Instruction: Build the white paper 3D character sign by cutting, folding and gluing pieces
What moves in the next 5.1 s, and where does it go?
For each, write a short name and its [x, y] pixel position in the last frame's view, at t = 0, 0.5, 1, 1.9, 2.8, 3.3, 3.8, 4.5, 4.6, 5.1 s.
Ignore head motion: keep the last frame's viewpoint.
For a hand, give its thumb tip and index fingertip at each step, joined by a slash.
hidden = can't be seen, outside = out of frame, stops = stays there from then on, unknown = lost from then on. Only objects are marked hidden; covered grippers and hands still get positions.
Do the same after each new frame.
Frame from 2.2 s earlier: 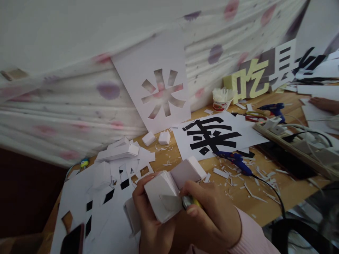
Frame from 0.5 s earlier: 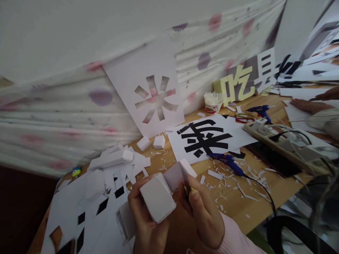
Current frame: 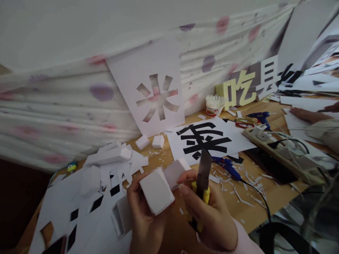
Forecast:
white paper 3D character: [154, 193] [158, 198] [156, 204] [151, 197] [147, 179] [143, 182] [156, 172] [160, 189] [157, 189] [164, 191]
yellow utility knife: [201, 190] [197, 211] [194, 218] [221, 163] [217, 164] [180, 182] [181, 168] [177, 170] [174, 168] [173, 168]
left hand: [169, 195]/[144, 177] [174, 198]/[151, 179] [170, 200]/[155, 182] [168, 201]/[150, 179] [165, 174]/[142, 155] [164, 170]/[143, 157] [149, 201]/[131, 174] [150, 171]/[136, 154] [149, 169]/[137, 151] [155, 172]/[141, 158]
right hand: [180, 184]/[177, 183] [190, 207]/[177, 199] [200, 213]/[182, 206] [202, 163]/[205, 166] [203, 153]/[210, 163] [173, 187]/[172, 180] [158, 173]/[162, 162] [178, 172]/[172, 167] [173, 175]/[171, 167] [164, 177]/[168, 164]

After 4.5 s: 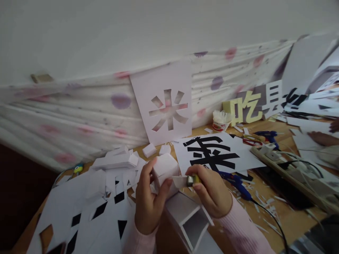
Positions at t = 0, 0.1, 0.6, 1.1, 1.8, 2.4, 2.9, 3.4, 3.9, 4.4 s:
white paper 3D character: [175, 198] [173, 197] [179, 201] [181, 201] [182, 199] [183, 199] [179, 198] [182, 198] [171, 199] [174, 185]
yellow utility knife: [193, 181] [190, 178] [188, 178] [189, 180] [190, 182] [191, 182] [197, 178] [191, 181] [215, 162] [196, 179]
left hand: [165, 178]/[153, 160] [165, 176]/[155, 157] [170, 180]/[158, 165] [171, 185]/[160, 166] [169, 185]/[161, 166] [171, 186]/[162, 167] [167, 186]/[157, 169] [170, 184]/[162, 165] [163, 187]/[150, 171] [165, 176]/[156, 161]
right hand: [195, 182]/[187, 177] [191, 185]/[185, 177] [182, 186]/[182, 174] [179, 184]/[183, 176] [180, 188]/[185, 180] [182, 188]/[187, 178] [194, 178]/[197, 174] [182, 185]/[189, 174] [209, 160]/[212, 161] [188, 184]/[191, 179]

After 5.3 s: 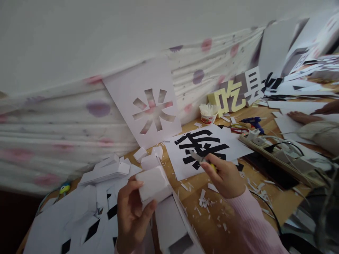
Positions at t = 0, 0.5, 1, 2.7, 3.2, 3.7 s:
white paper 3D character: [162, 199] [158, 197] [156, 193] [151, 191] [155, 176] [166, 192]
yellow utility knife: [209, 166] [211, 176] [203, 183] [190, 196] [197, 206] [220, 247]
left hand: [153, 199]/[140, 185] [160, 202]/[125, 186] [145, 186]/[131, 170] [144, 151]/[150, 157] unknown
right hand: [200, 162]/[205, 169] [196, 174]/[197, 168] [188, 179]/[190, 184] [174, 193]/[174, 190] [181, 179]/[189, 198] [200, 198]/[197, 222]

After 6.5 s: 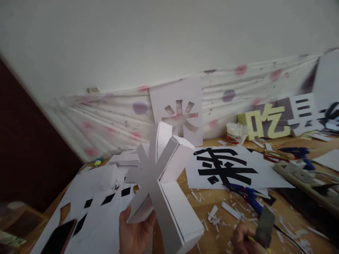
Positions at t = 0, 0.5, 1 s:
white paper 3D character: [159, 183] [161, 177] [181, 190]
left hand: [131, 204]/[138, 196] [148, 214]/[135, 188] [150, 211]/[143, 185]

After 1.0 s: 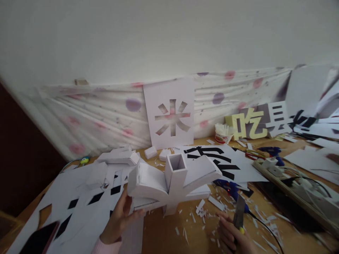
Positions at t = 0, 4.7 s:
white paper 3D character: [172, 185] [157, 184]
yellow utility knife: [238, 227] [191, 196]
right hand: [219, 214]/[215, 214] [195, 218]/[189, 203]

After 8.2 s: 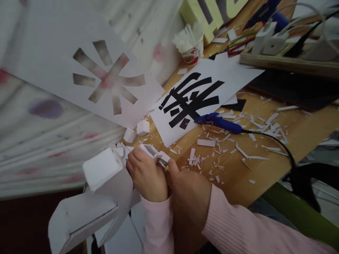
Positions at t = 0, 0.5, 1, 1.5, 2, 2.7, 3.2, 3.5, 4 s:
white paper 3D character: [110, 194] [109, 195] [109, 196] [120, 181] [127, 189] [140, 202] [156, 199] [158, 193] [158, 193]
yellow utility knife: [167, 167] [166, 168] [168, 171] [171, 180] [171, 176] [170, 170] [182, 164] [185, 166] [180, 163]
left hand: [148, 158]/[142, 149] [148, 159]/[141, 149] [148, 159]/[141, 150] [152, 158]/[140, 150] [154, 165]/[140, 155] [153, 169]/[156, 150] [168, 165]/[167, 161] [168, 164]/[166, 163] [167, 164]/[166, 165]
right hand: [176, 175]/[171, 166] [177, 175]/[171, 167] [174, 178]/[170, 168] [181, 184]/[173, 173] unknown

